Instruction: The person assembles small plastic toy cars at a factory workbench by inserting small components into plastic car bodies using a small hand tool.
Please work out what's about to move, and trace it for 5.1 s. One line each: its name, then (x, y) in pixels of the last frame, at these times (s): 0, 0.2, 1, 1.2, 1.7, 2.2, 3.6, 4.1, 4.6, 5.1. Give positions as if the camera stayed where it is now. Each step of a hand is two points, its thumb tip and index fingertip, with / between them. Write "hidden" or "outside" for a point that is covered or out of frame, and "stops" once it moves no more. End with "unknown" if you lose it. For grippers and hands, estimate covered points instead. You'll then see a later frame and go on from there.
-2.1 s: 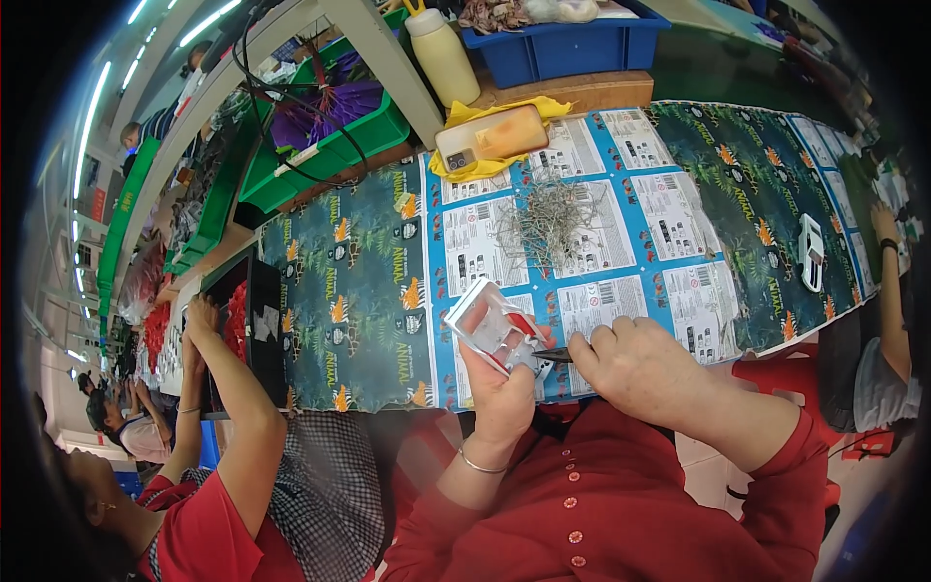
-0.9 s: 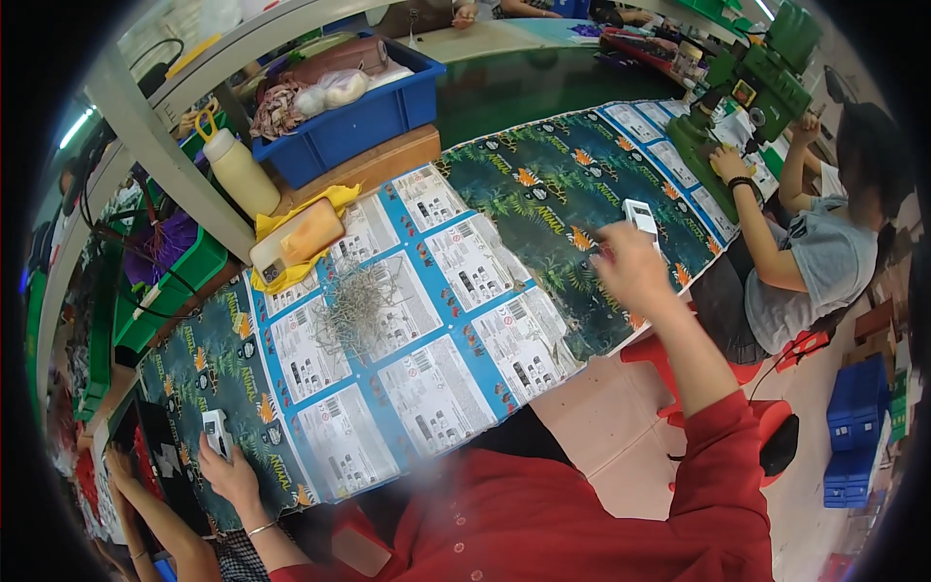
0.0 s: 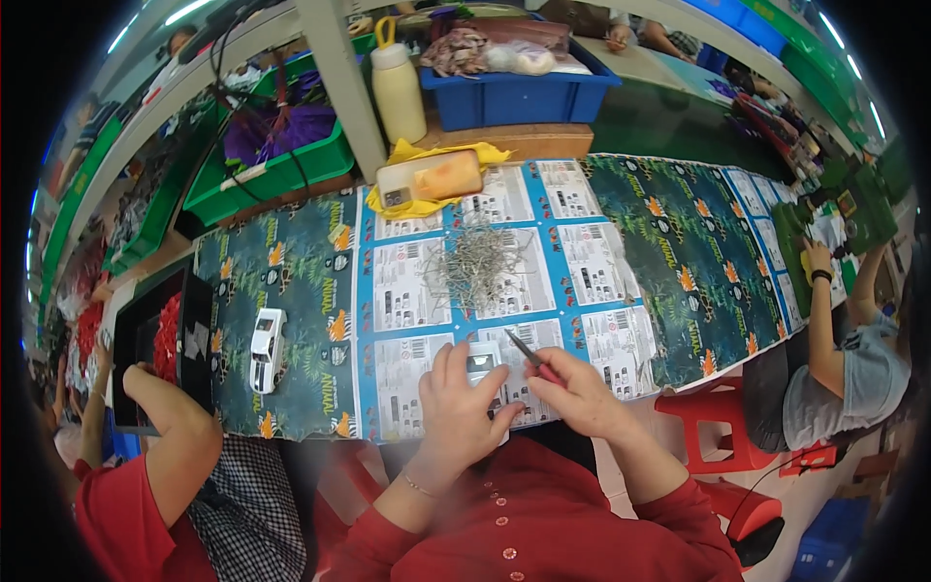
red-handled needle-nose pliers: (532, 358) (554, 346) (540, 296) (534, 283) (543, 290) (567, 301) (511, 404) (511, 407) (498, 414) (498, 412)
white toy car body: (482, 371) (476, 371) (431, 381) (430, 383) (427, 382) (425, 382) (428, 410) (406, 371) stops
left hand: (508, 404)/(502, 369) (495, 400)/(484, 358) (414, 389)/(416, 339) (416, 389)/(419, 341) (419, 392)/(427, 340) (414, 392)/(424, 338) (434, 443)/(451, 383) (395, 390)/(387, 331) (380, 383)/(389, 331) (433, 389)/(395, 332)
right hand: (534, 387)/(532, 367) (567, 368)/(563, 340) (559, 312)/(556, 295) (557, 298)/(555, 284) (563, 308)/(561, 290) (579, 317)/(581, 307) (520, 427)/(512, 416) stops

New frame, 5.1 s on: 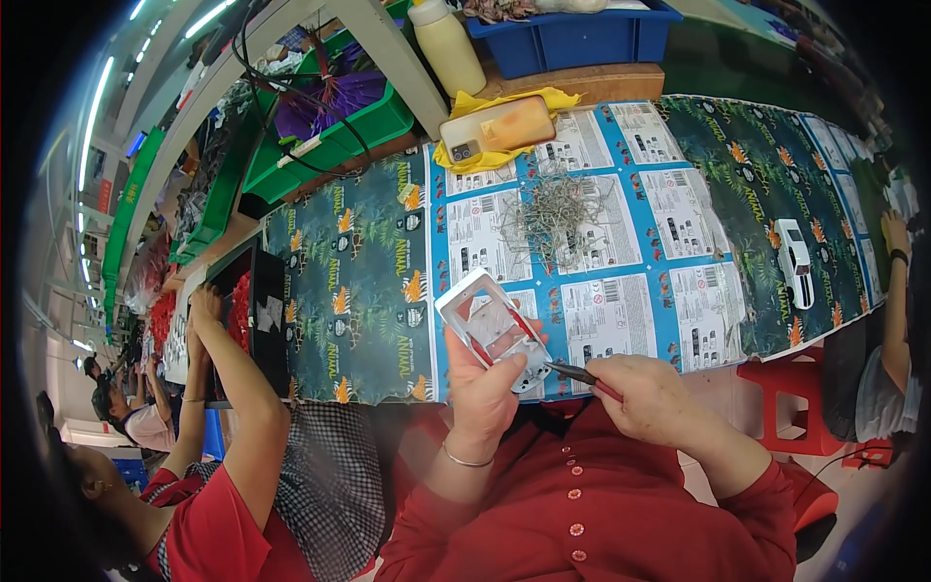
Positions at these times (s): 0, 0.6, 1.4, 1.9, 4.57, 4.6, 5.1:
red-handled needle-nose pliers: (580, 375) (563, 356) (548, 352) (605, 318) (601, 269) (601, 268) (618, 277)
white toy car body: (493, 332) (504, 328) (508, 326) (416, 304) hidden hidden hidden
white toy car body: (794, 262) (794, 262) (794, 262) (794, 262) (484, 337) (481, 337) (473, 323)
left hand: (513, 351)/(472, 290) (524, 360)/(483, 299) (526, 360)/(483, 302) (451, 330)/(400, 282) (466, 343)/(469, 307) (464, 343)/(469, 306) (466, 346)/(457, 294)
right hand: (599, 390)/(595, 379) (601, 370)/(598, 360) (588, 357)/(590, 352) (639, 328)/(635, 316) (604, 283)/(619, 298) (605, 283)/(619, 298) (620, 290)/(640, 287)

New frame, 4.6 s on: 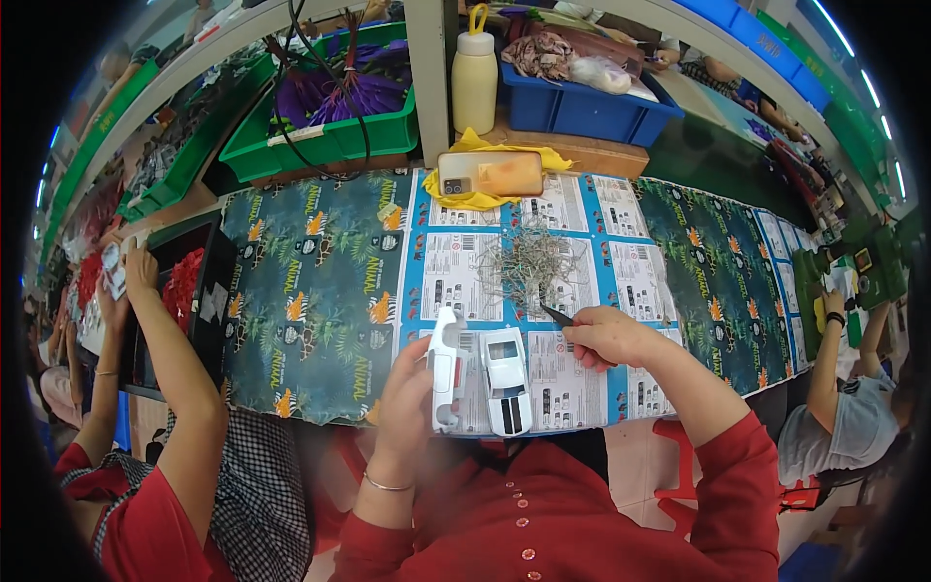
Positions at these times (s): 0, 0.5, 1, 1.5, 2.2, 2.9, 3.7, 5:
red-handled needle-nose pliers: (563, 320) (579, 330) (583, 354) (529, 398) (532, 405) (519, 391) (518, 381) (582, 333)
white toy car body: (447, 368) (448, 353) (456, 354) (468, 355) (462, 358) (480, 361) (491, 357) (316, 342)
left hand: (431, 372)/(437, 336) (444, 375)/(433, 323) (440, 366)/(445, 319) (434, 373)/(431, 318) (475, 389)/(434, 326) (477, 394)/(448, 331) (486, 392)/(460, 328) (517, 387)/(493, 324)
right hand: (566, 334)/(574, 349) (581, 342)/(596, 342) (583, 378)/(592, 372) (541, 422)/(548, 407) (541, 429)/(551, 416) (556, 410)/(562, 400) (562, 393)/(560, 384) (610, 346)/(606, 338)

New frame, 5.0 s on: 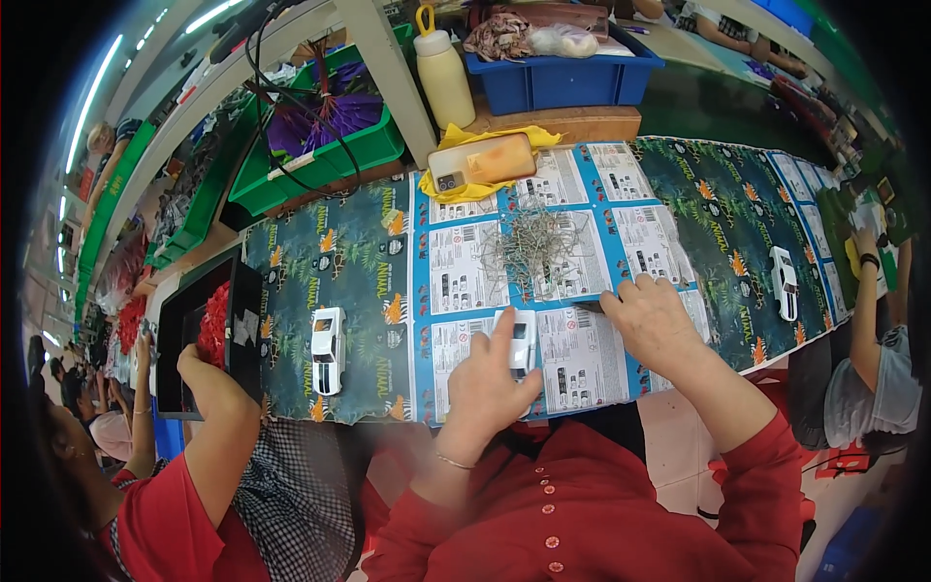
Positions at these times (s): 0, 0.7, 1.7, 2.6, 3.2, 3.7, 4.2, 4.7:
red-handled needle-nose pliers: (594, 307) (563, 379) (568, 385) (541, 395) (536, 398) (532, 384) stops
white toy car body: (516, 349) (473, 368) (455, 360) (448, 376) (442, 368) (456, 358) (480, 354) (470, 355)
left hand: (533, 370)/(501, 310) (469, 388)/(477, 326) (436, 378)/(432, 314) (447, 418)/(432, 340) (479, 388)/(413, 336) (483, 390)/(433, 328) (494, 392)/(459, 328) (495, 389)/(455, 324)
right hand: (624, 317)/(619, 309) (580, 396)/(579, 379) (572, 408)/(572, 398) (551, 419)/(552, 401) (545, 421)/(551, 406) (565, 401)/(561, 390) (571, 393)/(567, 381) (576, 394)/(566, 377)

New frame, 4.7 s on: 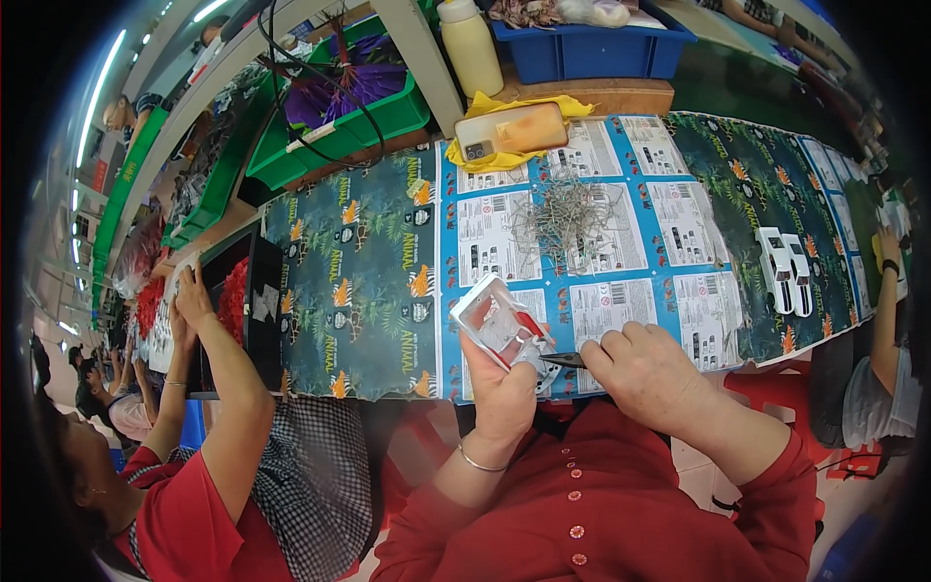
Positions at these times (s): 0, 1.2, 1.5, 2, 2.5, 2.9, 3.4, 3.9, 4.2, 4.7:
red-handled needle-nose pliers: (567, 359) (803, 267) (710, 284) (584, 312) (620, 253) (673, 286) (659, 273) (627, 278) stops
white toy car body: (502, 329) (334, 323) (334, 323) (334, 323) (334, 323) (334, 323) (334, 323) hidden hidden hidden
white toy car body: (775, 269) (772, 273) (671, 308) (486, 327) (479, 346) (514, 351) (468, 319) (562, 260) (575, 259) (511, 263)
white toy car body: (797, 274) (794, 272) (702, 301) (549, 358) stops
left hand: (526, 366)/(485, 297) (446, 334)/(437, 303) (613, 391)/(620, 348) (513, 342)/(497, 309) (495, 344)/(480, 314) (512, 348)/(509, 318) (460, 309)/(488, 281) (556, 238)/(568, 231) (564, 246)/(571, 233) (465, 254)/(493, 237)
right hand: (609, 374)/(599, 355) (790, 269)/(803, 252) (704, 306)/(715, 278) (589, 335)/(588, 307) (660, 263)/(645, 250) (680, 301)/(679, 287) (670, 290)/(666, 268) (658, 286)/(647, 272) (646, 292)/(638, 275) (641, 305)/(641, 277)

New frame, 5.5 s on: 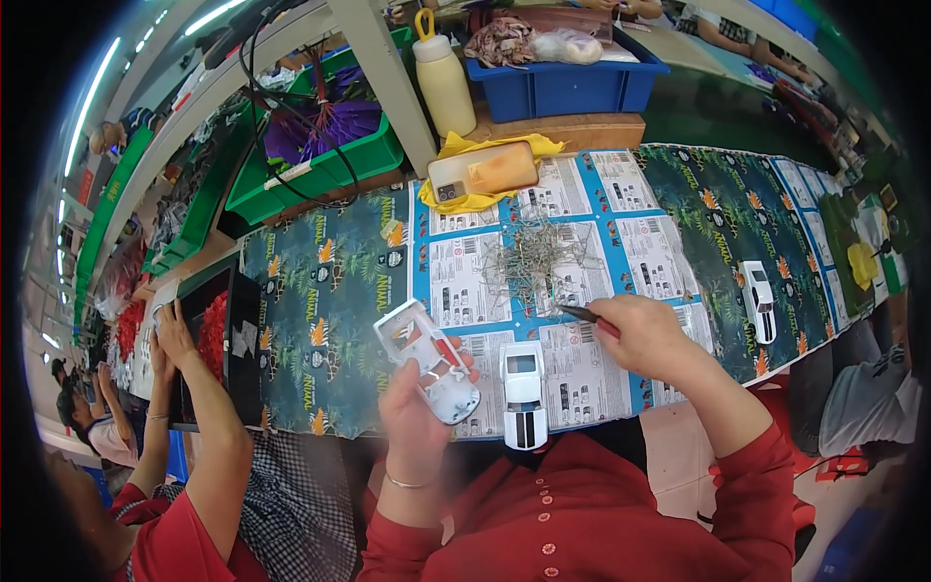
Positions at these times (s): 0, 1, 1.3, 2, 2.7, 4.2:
red-handled needle-nose pliers: (586, 316) (577, 352) (573, 366) (553, 395) (546, 399) (537, 390)
white toy car body: (428, 362) (473, 341) (470, 361) (456, 354) (456, 363) (495, 366)
left hand: (405, 360)/(423, 325) (467, 362)/(479, 297) (475, 400)/(485, 315) (432, 373)/(430, 311) (458, 389)/(427, 318) (504, 400)/(487, 340)
right hand: (604, 334)/(604, 325) (587, 374)/(587, 352) (581, 394)/(582, 377) (563, 416)/(561, 400) (562, 417)/(558, 401) (578, 404)/(580, 391)

